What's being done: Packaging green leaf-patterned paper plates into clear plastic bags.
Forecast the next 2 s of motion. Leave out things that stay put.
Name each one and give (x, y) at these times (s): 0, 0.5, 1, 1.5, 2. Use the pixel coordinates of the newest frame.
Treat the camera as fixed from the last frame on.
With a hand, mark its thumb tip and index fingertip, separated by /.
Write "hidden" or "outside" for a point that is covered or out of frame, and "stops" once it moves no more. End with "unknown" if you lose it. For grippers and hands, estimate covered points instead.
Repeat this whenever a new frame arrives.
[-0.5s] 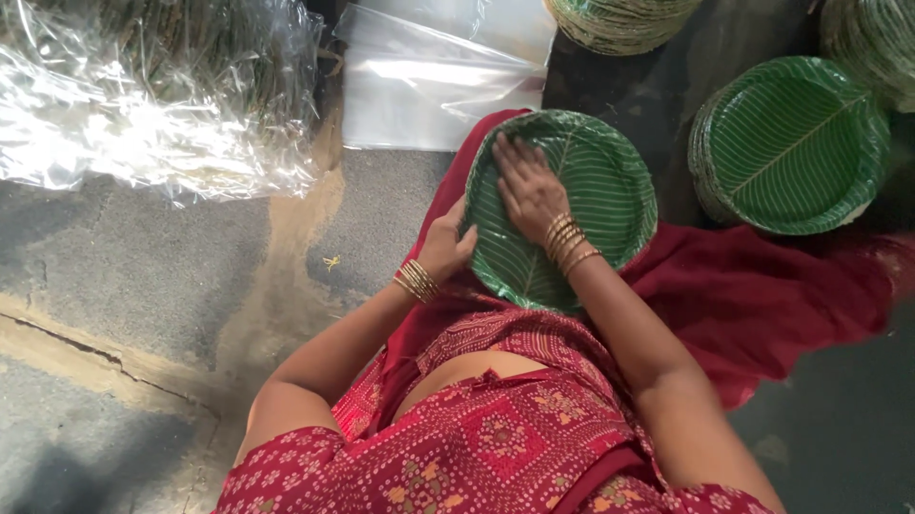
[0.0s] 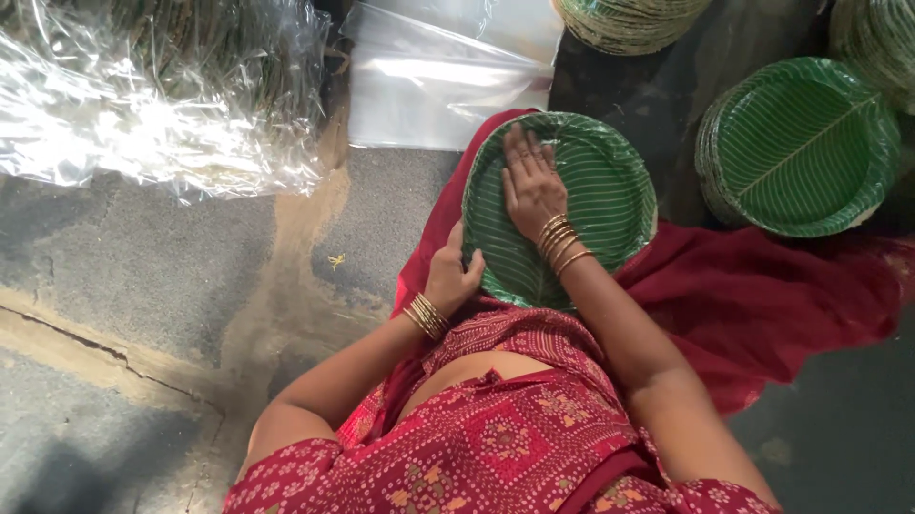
stack of green leaf-patterned paper plates: (558, 210) (545, 215) (539, 212) (527, 209) (537, 216)
left hand: (478, 253)/(466, 212) (457, 201)/(459, 177) (462, 187)/(453, 169) (455, 147)/(457, 148) (489, 157)/(488, 153)
right hand: (500, 177)/(498, 137) (523, 155)/(525, 115) (576, 123)/(600, 135) (574, 120)/(586, 117) (519, 141)/(542, 123)

